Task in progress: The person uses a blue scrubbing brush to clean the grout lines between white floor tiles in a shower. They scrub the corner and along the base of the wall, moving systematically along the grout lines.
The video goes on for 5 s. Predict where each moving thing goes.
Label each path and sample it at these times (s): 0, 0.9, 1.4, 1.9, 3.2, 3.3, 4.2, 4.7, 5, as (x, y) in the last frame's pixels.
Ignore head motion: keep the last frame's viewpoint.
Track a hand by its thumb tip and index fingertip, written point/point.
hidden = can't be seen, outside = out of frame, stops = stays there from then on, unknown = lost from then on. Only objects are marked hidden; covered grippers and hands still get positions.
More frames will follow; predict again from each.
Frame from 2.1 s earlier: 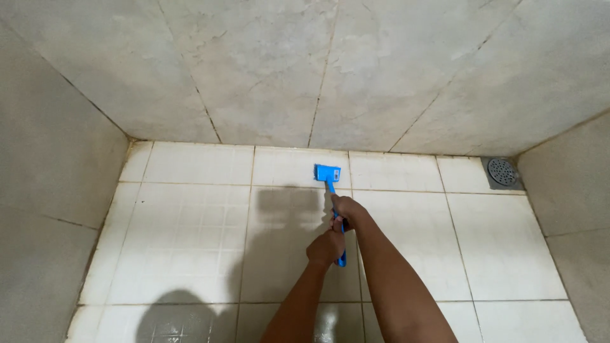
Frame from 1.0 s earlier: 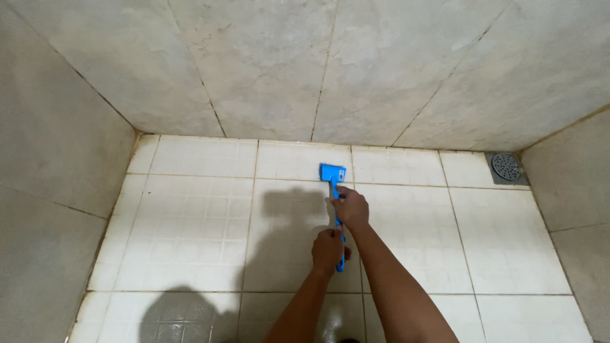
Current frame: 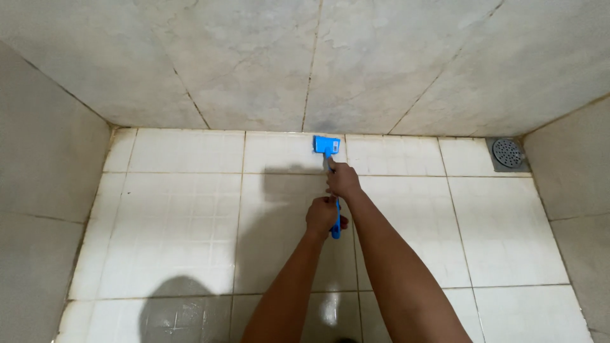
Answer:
blue scrubbing brush: (330, 165) (339, 168) (344, 186) (347, 194) (342, 160) (343, 158) (352, 180) (364, 192) (363, 191)
left hand: (336, 193)/(340, 210) (344, 197)/(349, 214) (348, 217)/(356, 231) (351, 226)/(359, 242) (346, 187)/(353, 208) (347, 185)/(354, 205) (361, 208)/(366, 226) (372, 223)/(380, 236) (373, 223)/(381, 231)
right hand: (327, 174)/(326, 160) (338, 176)/(336, 162) (342, 195)/(341, 183) (344, 202)/(343, 190) (340, 169)/(338, 156) (340, 166)/(338, 154) (350, 186)/(348, 175) (362, 195)/(361, 190) (360, 193)/(361, 190)

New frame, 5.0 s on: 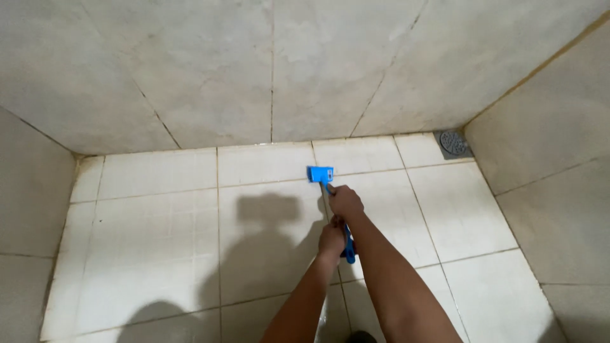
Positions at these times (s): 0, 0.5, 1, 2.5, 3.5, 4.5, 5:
blue scrubbing brush: (330, 190) (337, 192) (333, 187) (325, 156) (313, 154) (337, 157) (334, 152)
left hand: (340, 216)/(349, 223) (345, 218)/(350, 225) (343, 213)/(351, 229) (333, 179)/(341, 199) (322, 184)/(324, 190) (347, 185)/(349, 194) (345, 179)/(351, 188)
right hand: (328, 192)/(329, 189) (335, 197)/(334, 189) (332, 193)/(333, 188) (323, 162)/(323, 154) (312, 161)/(313, 149) (336, 163)/(335, 163) (334, 162)/(333, 153)

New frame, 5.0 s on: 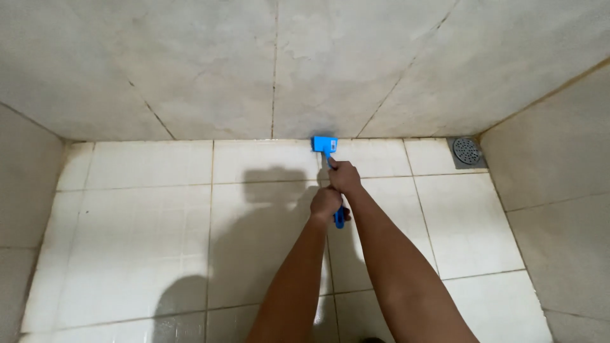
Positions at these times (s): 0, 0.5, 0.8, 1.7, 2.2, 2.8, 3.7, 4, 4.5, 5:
blue scrubbing brush: (330, 161) (323, 171) (321, 179) (326, 193) (327, 181) (322, 170) (324, 194) (325, 199) (327, 185) (327, 168)
left hand: (340, 192)/(346, 201) (333, 201)/(338, 210) (333, 211)/(338, 218) (332, 220)/(343, 243) (333, 207)/(341, 231) (327, 196)/(335, 213) (328, 221)/(339, 243) (331, 226)/(341, 249) (332, 211)/(341, 232) (330, 190)/(339, 213)
right hand: (329, 171)/(329, 160) (322, 180)/(320, 170) (321, 187)/(320, 177) (326, 202)/(325, 192) (326, 191)/(325, 180) (319, 178)/(320, 168) (321, 202)/(323, 196) (322, 207)/(324, 200) (323, 192)/(324, 186) (323, 176)/(324, 167)

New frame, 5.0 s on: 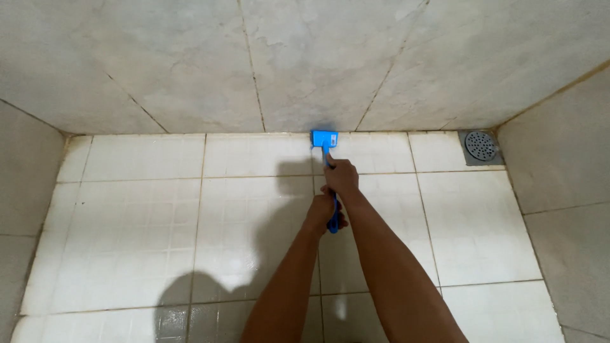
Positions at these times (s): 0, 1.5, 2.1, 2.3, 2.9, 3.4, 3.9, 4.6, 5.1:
blue scrubbing brush: (327, 158) (306, 159) (279, 154) (278, 156) (298, 154) (326, 152) (339, 153) (335, 154) (334, 162)
left hand: (329, 182)/(338, 206) (305, 187)/(316, 211) (281, 183)/(295, 208) (282, 179)/(295, 205) (321, 184)/(325, 191) (352, 189)/(350, 190) (356, 186)/(359, 198) (346, 191)/(340, 185) (348, 207)/(344, 198)
right hand: (323, 166)/(326, 157) (300, 167)/(303, 161) (277, 164)/(277, 152) (277, 162)/(278, 150) (298, 153)/(304, 158) (325, 153)/(328, 155) (338, 156)/(341, 157) (334, 161)/(332, 149) (332, 168)/(332, 161)

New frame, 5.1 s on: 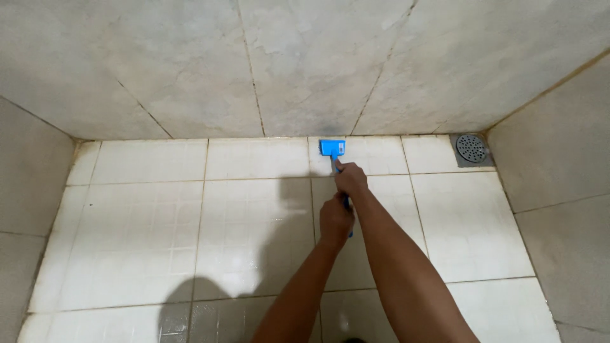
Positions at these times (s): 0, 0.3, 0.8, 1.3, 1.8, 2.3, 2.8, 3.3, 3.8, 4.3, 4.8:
blue scrubbing brush: (336, 165) (337, 175) (341, 189) (343, 183) (343, 169) (343, 157) (345, 167) (353, 186) (356, 192) (358, 191) (358, 186)
left hand: (351, 208)/(348, 199) (360, 232)/(346, 208) (364, 246)/(357, 241) (370, 238)/(356, 223) (368, 226)/(348, 203) (363, 213)/(347, 194) (367, 225)/(353, 206) (379, 246)/(367, 236) (386, 252)/(377, 252) (390, 250)/(380, 253) (383, 243)/(374, 246)
right hand: (335, 172)/(334, 164) (337, 182)/(337, 172) (341, 194)/(341, 197) (343, 187)/(345, 190) (342, 172)/(342, 175) (341, 163)/(341, 161) (345, 172)/(345, 170) (352, 195)/(354, 190) (357, 203)/(356, 195) (357, 200)/(357, 196) (358, 194)/(356, 187)

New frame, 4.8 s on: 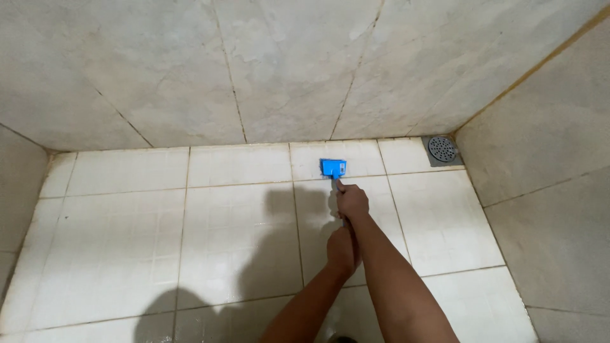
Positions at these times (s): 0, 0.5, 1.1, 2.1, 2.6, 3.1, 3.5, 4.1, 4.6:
blue scrubbing brush: (337, 184) (334, 173) (334, 161) (345, 192) (347, 196) (346, 188) (345, 179) (345, 162) (349, 167)
left hand: (362, 237)/(354, 240) (354, 230)/(347, 227) (353, 216)/(342, 203) (372, 255)/(362, 247) (375, 255)/(369, 260) (373, 244)/(364, 249) (367, 239)/(357, 233) (365, 220)/(356, 212) (373, 223)/(361, 210)
right hand: (337, 191)/(335, 185) (333, 183)/(331, 173) (332, 168)/(330, 162) (344, 200)/(344, 195) (347, 204)/(346, 201) (347, 196)/(344, 189) (345, 189)/(343, 181) (346, 169)/(343, 164) (350, 173)/(349, 175)

